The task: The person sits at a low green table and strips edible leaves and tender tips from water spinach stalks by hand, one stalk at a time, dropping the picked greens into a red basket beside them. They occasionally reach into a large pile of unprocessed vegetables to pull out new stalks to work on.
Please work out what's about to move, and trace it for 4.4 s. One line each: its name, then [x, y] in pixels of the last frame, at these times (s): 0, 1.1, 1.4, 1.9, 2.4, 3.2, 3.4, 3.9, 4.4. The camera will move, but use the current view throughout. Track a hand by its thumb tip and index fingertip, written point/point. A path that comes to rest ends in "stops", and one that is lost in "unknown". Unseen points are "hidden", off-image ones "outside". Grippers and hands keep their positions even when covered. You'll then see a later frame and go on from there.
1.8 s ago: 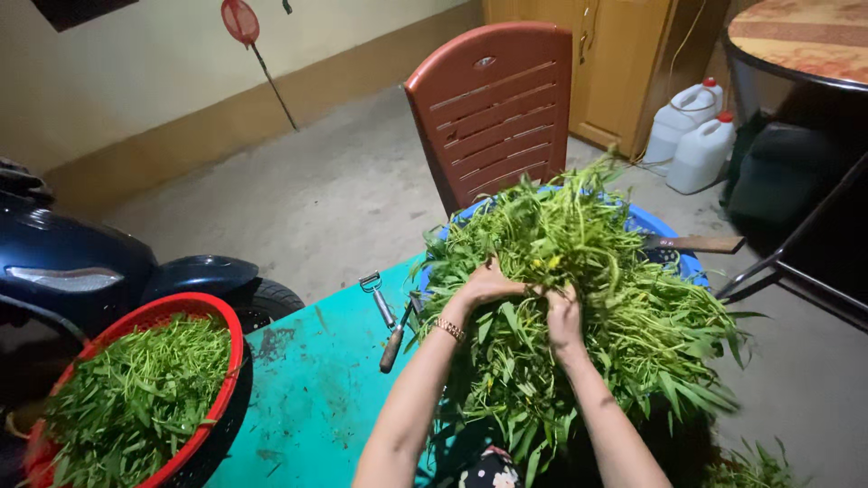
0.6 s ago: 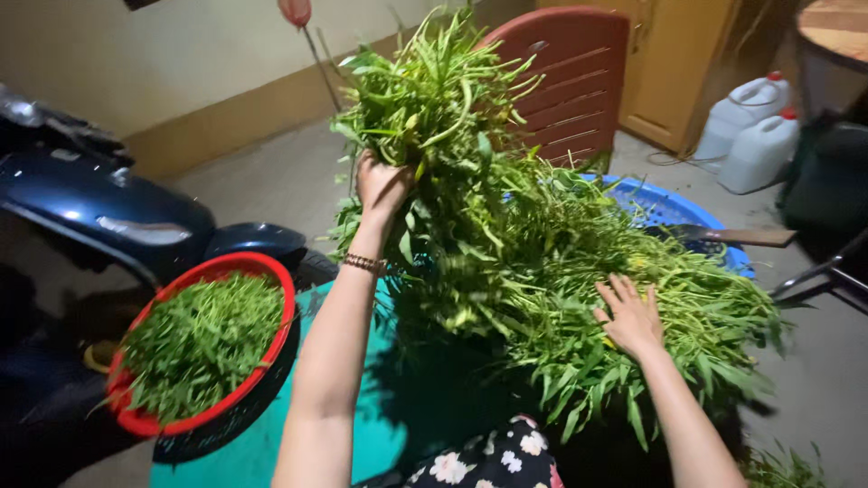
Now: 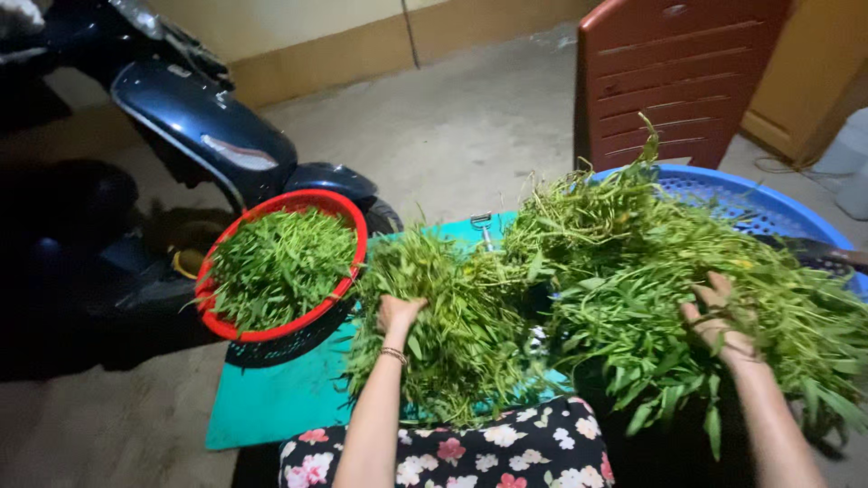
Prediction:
large bunch of water spinach: [441, 319] [440, 318] [445, 321] [454, 326] [457, 326] [438, 298] [444, 305] [435, 309] [435, 309]
metal vegetable peeler: [484, 232] [484, 232] [484, 232] [484, 232] [484, 232] [484, 232] [484, 232] [484, 232] [513, 221]
left hand: [428, 293]/[396, 297] [526, 306]/[522, 237] [486, 265]/[492, 252] [439, 257]/[425, 246] [424, 308]/[408, 274] [453, 335]/[420, 326] [459, 346]/[425, 329] [453, 393]/[454, 380] [503, 399]/[510, 382]
right hand: [671, 294]/[685, 268] [574, 263]/[547, 229] [635, 271]/[627, 241] [696, 273]/[712, 242] [627, 326]/[622, 289] [463, 296]/[457, 266] [473, 297]/[468, 267] [523, 253]/[518, 242] [517, 231]/[524, 227]

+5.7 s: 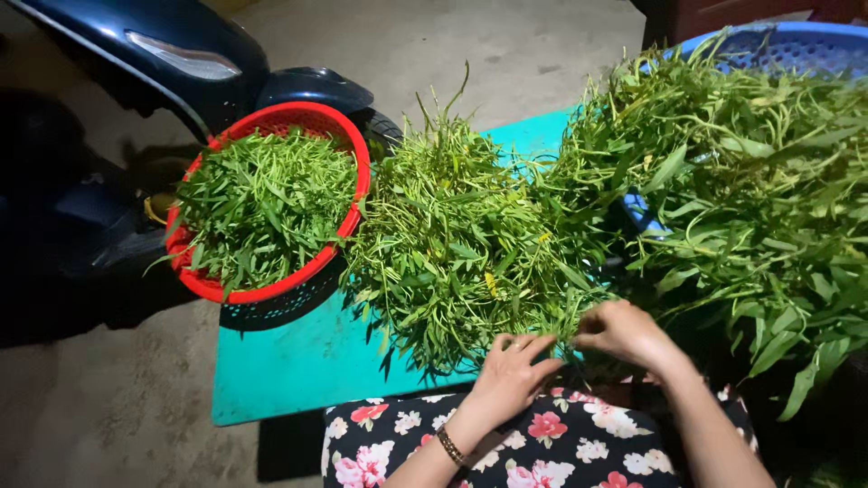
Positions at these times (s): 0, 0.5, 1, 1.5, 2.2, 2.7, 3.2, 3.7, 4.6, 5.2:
large bunch of water spinach: [464, 251] [468, 240] [477, 237] [483, 232] [499, 213] [496, 198] [484, 216] [498, 194] [492, 211] [492, 211]
left hand: [537, 378]/[555, 361] [492, 346]/[490, 327] [389, 308]/[409, 258] [418, 274]/[468, 237] [474, 261]/[474, 242] [493, 282]/[480, 254] [418, 278]/[410, 263] [428, 295]/[434, 250] [427, 280]/[421, 290] [458, 305]/[461, 278]
right hand: [576, 341]/[585, 334] [526, 317]/[535, 301] [566, 324]/[520, 299] [555, 325]/[521, 320] [604, 166]/[587, 132] [473, 199]/[455, 176] [496, 247]/[493, 221] [530, 254]/[491, 226] [538, 270]/[527, 260] [505, 307]/[496, 309]

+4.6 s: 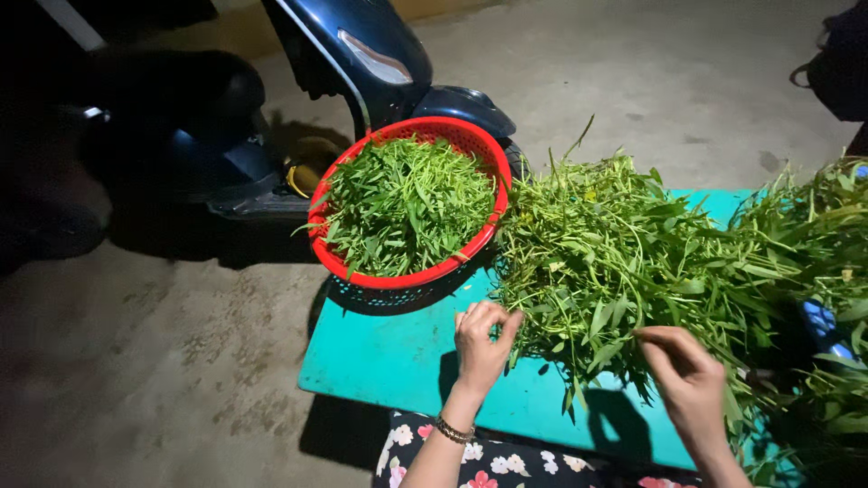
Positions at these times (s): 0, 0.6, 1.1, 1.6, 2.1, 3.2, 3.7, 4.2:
small handful of water spinach sprigs: hidden [602, 413] [609, 377] [631, 382] [598, 368] [619, 365] [569, 394] [565, 391]
left hand: [521, 316]/[511, 324] [551, 353]/[563, 327] [555, 356]/[556, 350] [512, 325]/[513, 314] [521, 311]/[513, 294] [504, 377]/[506, 369] [516, 384]/[521, 377] [529, 386]/[530, 379]
right hand: [644, 347]/[634, 332] [593, 372]/[581, 369] [594, 371]/[589, 358] [630, 336]/[617, 337] [580, 355]/[580, 325] [599, 347]/[597, 321] [562, 401]/[557, 381] [562, 390]/[559, 378]

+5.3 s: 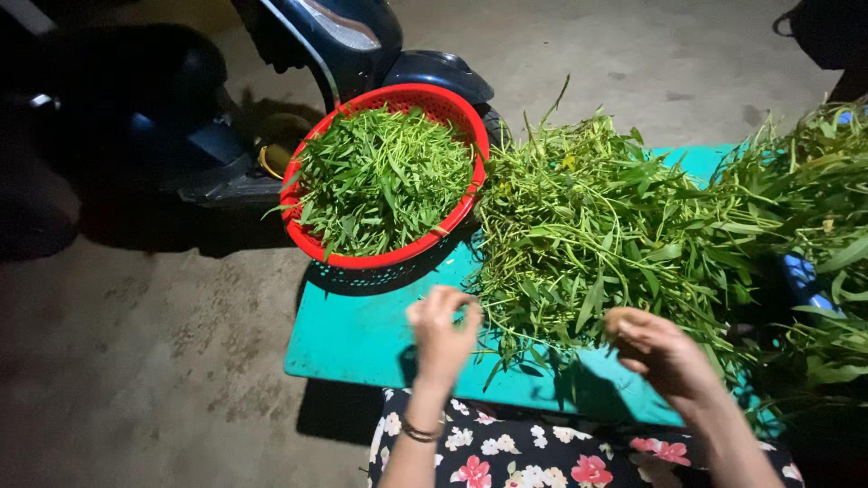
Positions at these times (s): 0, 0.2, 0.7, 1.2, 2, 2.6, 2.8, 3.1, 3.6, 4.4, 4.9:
small handful of water spinach sprigs: [617, 342] [654, 350] [583, 348] [537, 348] [588, 362] [614, 364] [637, 363] [626, 370] [633, 369] [592, 371] [592, 384]
left hand: [479, 307]/[473, 305] [454, 309]/[450, 300] [488, 318]/[494, 309] [511, 335]/[515, 328] [564, 359]/[555, 350] [474, 318]/[470, 320] [459, 316]/[449, 306] [540, 365]/[529, 348] [471, 332]/[473, 325] [496, 341]/[502, 333] [547, 366]/[544, 358]
right hand: [625, 323]/[613, 326] [648, 315]/[638, 323] [563, 342]/[560, 337] [527, 339]/[527, 329] [589, 323]/[578, 323] [624, 314]/[618, 316] [655, 305]/[643, 315] [623, 313]/[615, 325] [631, 309]/[624, 317] [580, 328]/[571, 322] [586, 329]/[575, 332]

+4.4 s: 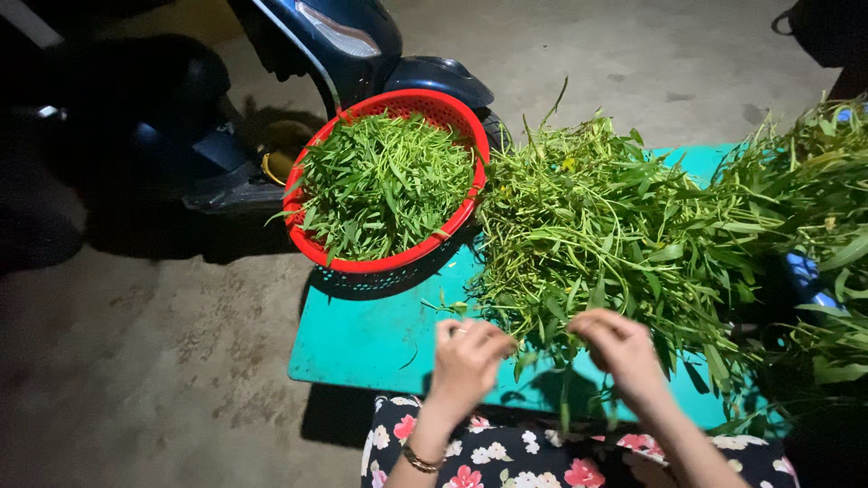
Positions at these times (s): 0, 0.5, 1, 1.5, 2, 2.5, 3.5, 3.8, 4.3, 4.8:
small handful of water spinach sprigs: [597, 373] [596, 386] [590, 384] [594, 386] [606, 388] [627, 380] [574, 394] [576, 396] [563, 378] [569, 376]
left hand: [499, 344]/[505, 336] [550, 368]/[548, 360] [521, 331]/[521, 331] [552, 351]/[547, 341] [478, 316]/[481, 312] [486, 317]/[481, 307] [511, 356]/[517, 354] [525, 362]/[523, 362] [529, 354]/[532, 338] [526, 351]/[528, 345]
right hand: [584, 330]/[575, 324] [590, 330]/[578, 333] [577, 326]/[563, 326] [579, 326]/[564, 328] [600, 324]/[589, 326] [612, 312]/[601, 327] [548, 345]/[535, 344] [563, 332]/[548, 335] [540, 379]/[533, 385] [545, 360]/[536, 362]

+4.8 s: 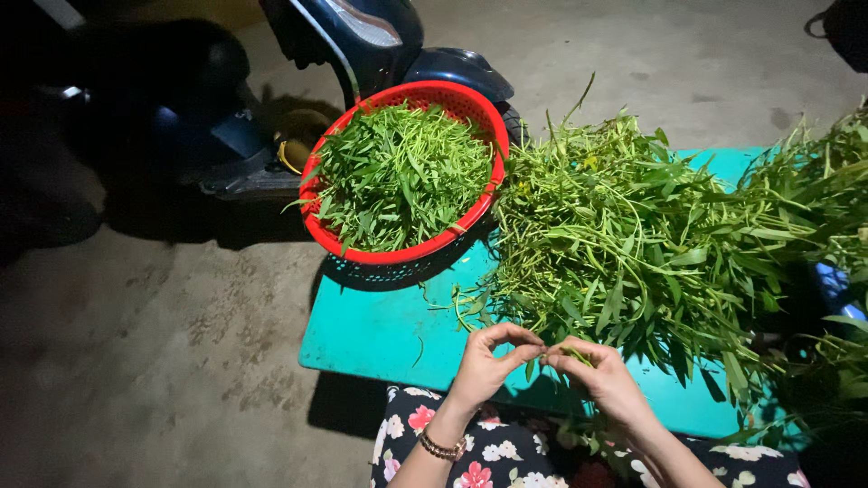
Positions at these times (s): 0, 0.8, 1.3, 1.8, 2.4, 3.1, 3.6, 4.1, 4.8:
small handful of water spinach sprigs: [578, 377] [624, 379] [617, 342] [554, 378] [589, 392] [584, 395] [650, 380] [633, 382] [610, 345]
left hand: [536, 349]/[538, 344] [541, 325]/[534, 321] [489, 337]/[484, 334] [529, 367]/[517, 358] [512, 346]/[509, 341] [551, 365]/[555, 361] [475, 313]/[468, 311] [547, 346]/[533, 333] [512, 333]/[516, 328]
right hand: [554, 359]/[544, 361] [603, 320]/[589, 324] [585, 332]/[585, 319] [548, 380]/[531, 348] [579, 340]/[568, 337] [580, 343]/[566, 343] [658, 319]/[641, 317] [618, 322]/[609, 324] [585, 331]/[583, 319]

